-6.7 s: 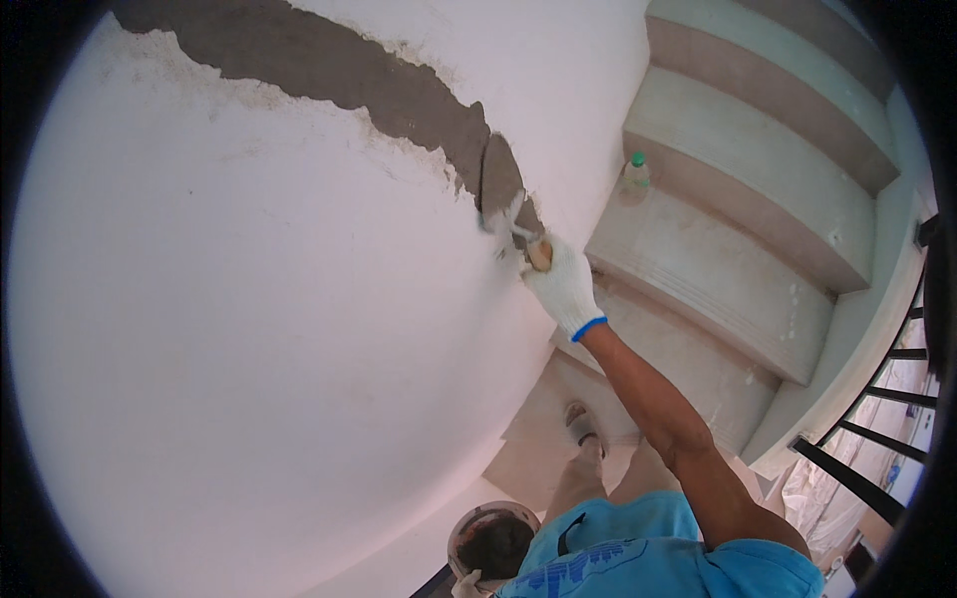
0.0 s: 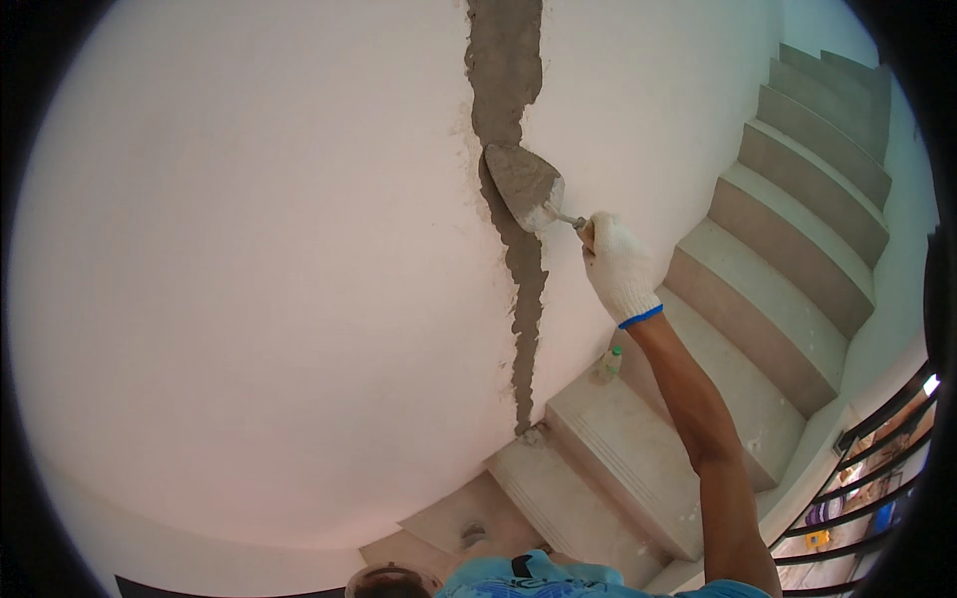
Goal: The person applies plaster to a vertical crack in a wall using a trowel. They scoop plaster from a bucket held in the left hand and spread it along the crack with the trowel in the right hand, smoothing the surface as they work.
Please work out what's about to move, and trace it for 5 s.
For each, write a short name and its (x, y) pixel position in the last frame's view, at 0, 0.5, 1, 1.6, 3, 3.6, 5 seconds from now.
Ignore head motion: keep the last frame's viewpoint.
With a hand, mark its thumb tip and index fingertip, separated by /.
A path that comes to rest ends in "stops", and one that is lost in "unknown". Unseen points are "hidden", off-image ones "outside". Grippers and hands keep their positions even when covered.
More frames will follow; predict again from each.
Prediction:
metal trowel with wooden handle: (531, 191) (526, 190) (525, 187) (521, 191) (528, 241) (533, 253) (552, 334)
right hand: (586, 238)/(593, 231) (584, 234)/(591, 227) (593, 225)/(598, 217) (598, 221)/(602, 214) (591, 271)/(600, 269) (588, 284)/(594, 282) (570, 386)/(585, 371)

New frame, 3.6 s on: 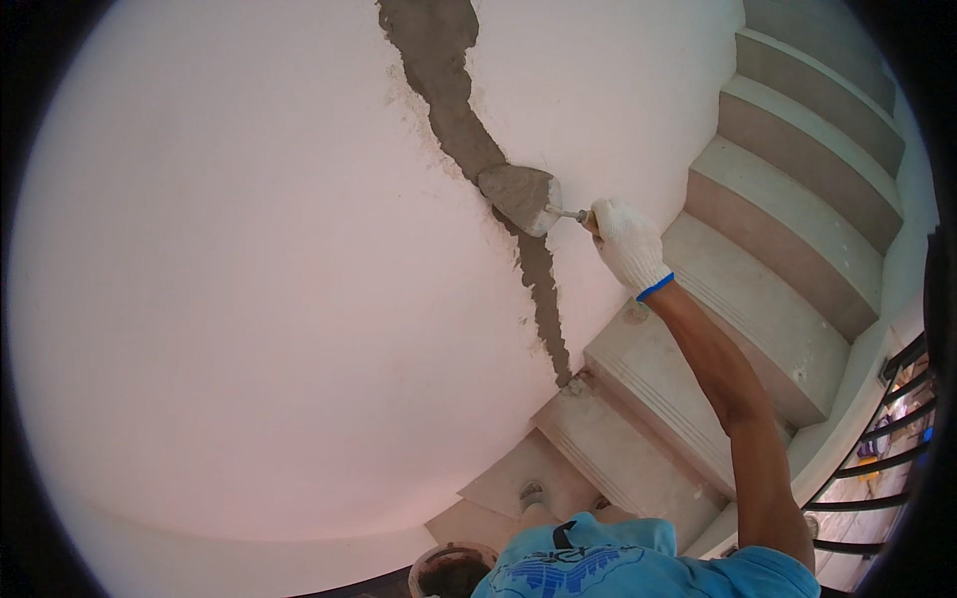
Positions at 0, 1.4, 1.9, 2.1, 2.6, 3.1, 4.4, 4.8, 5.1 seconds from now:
metal trowel with wooden handle: (528, 200) (567, 280) (540, 235) (535, 246) (532, 243) (539, 277) (545, 297) (503, 360) (602, 420)
orange plaster bucket: (452, 574) (450, 574) (444, 572) (438, 567) (432, 553) (431, 535) (431, 548) stops
left hand: (428, 586)/(427, 587) (424, 591)/(418, 582) (423, 588)/(417, 579) (417, 584)/(413, 577) (411, 570)/(406, 560) (408, 551)/(403, 543) (410, 562)/(408, 560) (410, 572)/(407, 563) (410, 574)/(405, 564)
right hand: (593, 223)/(599, 219) (595, 333)/(608, 314) (558, 291)/(574, 273) (545, 300)/(563, 283) (537, 301)/(555, 284) (542, 337)/(562, 326) (539, 349)/(558, 335) (527, 395)/(540, 380) (609, 455)/(620, 440)

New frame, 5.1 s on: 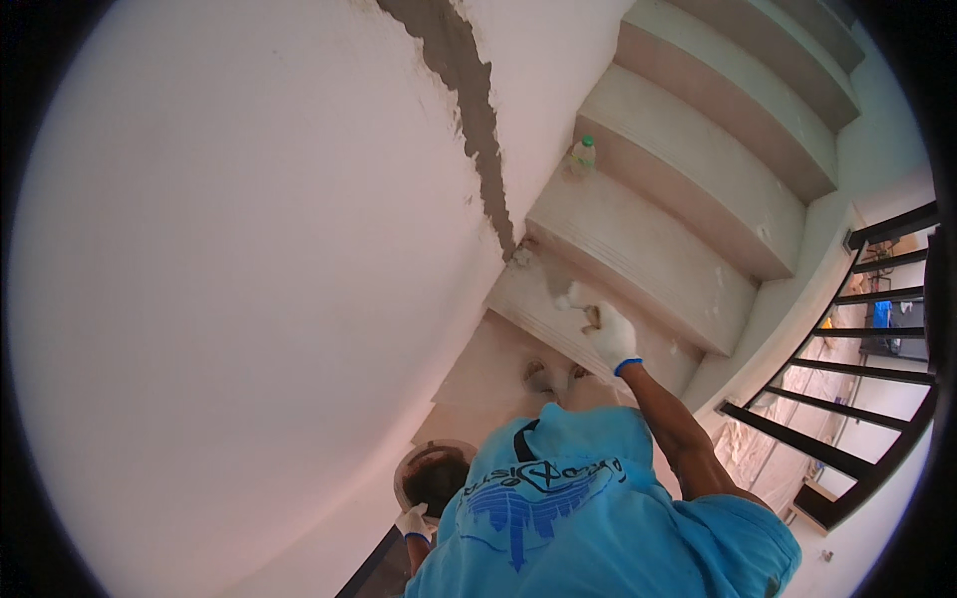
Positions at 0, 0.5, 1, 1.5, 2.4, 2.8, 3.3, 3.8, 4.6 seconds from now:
metal trowel with wooden handle: (568, 292) (660, 353) (672, 275) (732, 241) (666, 207) (672, 197) (689, 202) (632, 246) (535, 347)
orange plaster bucket: (435, 478) (433, 470) (434, 458) (409, 450) (459, 423) (480, 437) (505, 454) (538, 450) (586, 499)
left hand: (426, 507)/(416, 499) (416, 495)/(409, 489) (416, 486)/(411, 483) (383, 485)/(381, 476) (439, 445)/(436, 441) (436, 429)/(435, 425) (468, 466)/(468, 458) (550, 477)/(551, 477) (613, 522)/(614, 521)
right hand: (586, 329)/(593, 310) (651, 386)/(663, 386) (675, 321)/(687, 309) (741, 293)/(754, 278) (697, 252)/(691, 251) (704, 239)/(684, 230) (729, 239)/(706, 227) (688, 246)/(668, 241) (636, 297)/(597, 313)

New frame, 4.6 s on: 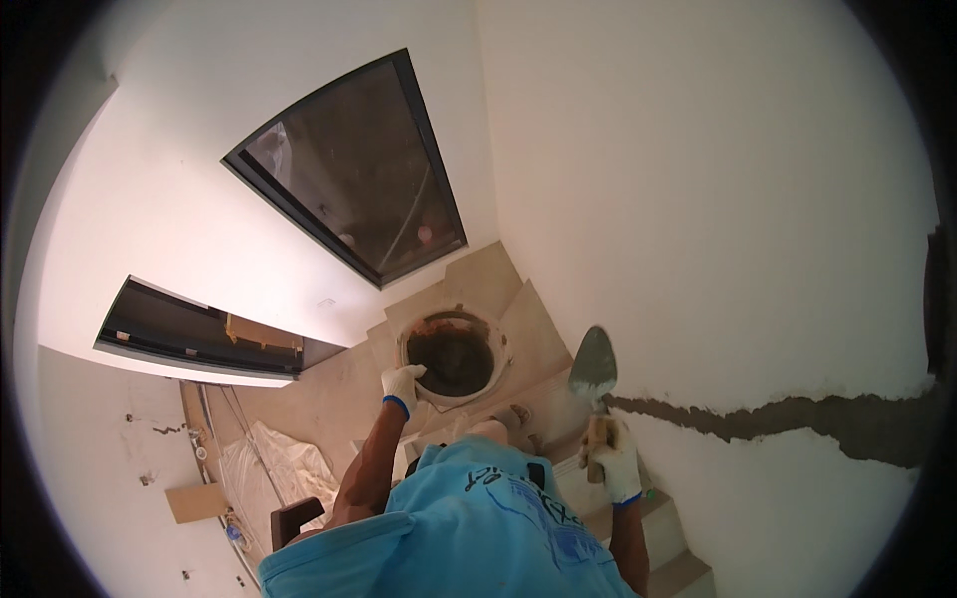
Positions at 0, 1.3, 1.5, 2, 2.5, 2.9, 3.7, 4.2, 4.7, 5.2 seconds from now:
metal trowel with wooden handle: (595, 378) (523, 371) (498, 335) (444, 347) (288, 296) (225, 281) (244, 419) (252, 433) (250, 416) (247, 390)
orange plaster bucket: (452, 356) (333, 404) (295, 421) (235, 515) (239, 547) (259, 592) (240, 577) (218, 538) (205, 487) (209, 467)
left hand: (422, 364)/(420, 364) (321, 434)/(319, 427) (289, 459)/(291, 449) (250, 558)/(248, 553) (255, 587)/(254, 582) outside outside (223, 579)/(227, 572) (195, 529)/(197, 525) (194, 506)/(200, 502)
right hand: (590, 444)/(591, 420) (536, 424)/(536, 404) (514, 397)/(512, 374) (477, 395)/(469, 383) (332, 370)/(320, 344) (247, 356)/(242, 326) (290, 441)/(286, 444) (304, 453)/(299, 461) (312, 457)/(298, 454) (308, 443)/(293, 434)

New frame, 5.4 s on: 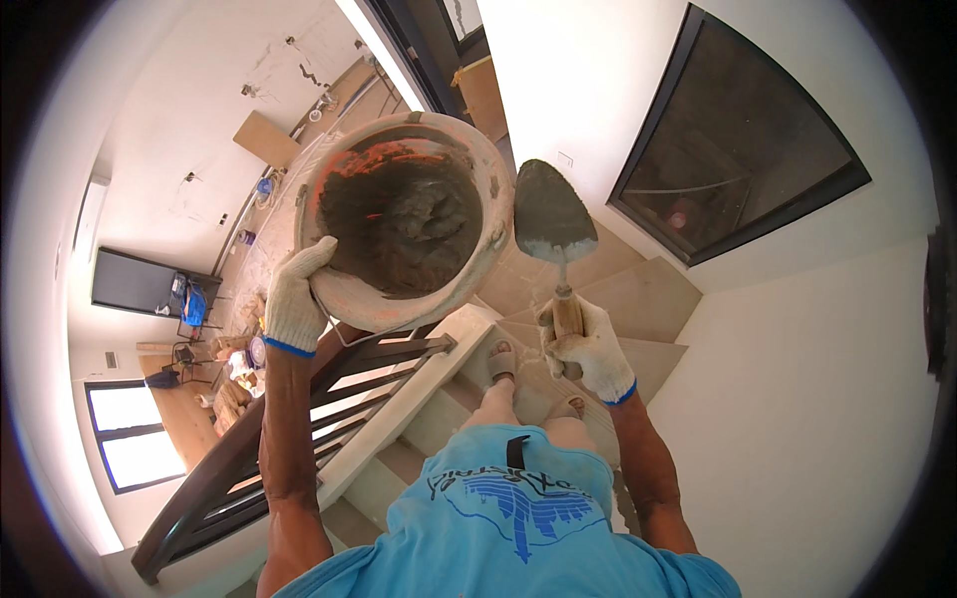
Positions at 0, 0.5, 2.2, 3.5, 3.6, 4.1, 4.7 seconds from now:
metal trowel with wooden handle: (556, 229) (567, 242) (441, 221) (474, 278) (478, 281) (524, 297) (522, 224)
orange plaster bucket: (404, 221) (417, 218) (335, 249) (333, 266) (335, 268) (336, 269) (355, 272)
left hand: (326, 243)/(337, 231) (339, 238)/(356, 232) (258, 245)/(273, 235) (261, 262)/(264, 252) (262, 261)/(264, 251) (258, 266)/(264, 252) (276, 264)/(283, 248)
right hand: (550, 348)/(544, 318) (567, 314)/(578, 289) (509, 274)/(506, 234) (551, 314)/(535, 270) (557, 318)/(539, 272) (597, 329)/(581, 289) (576, 287)/(572, 241)

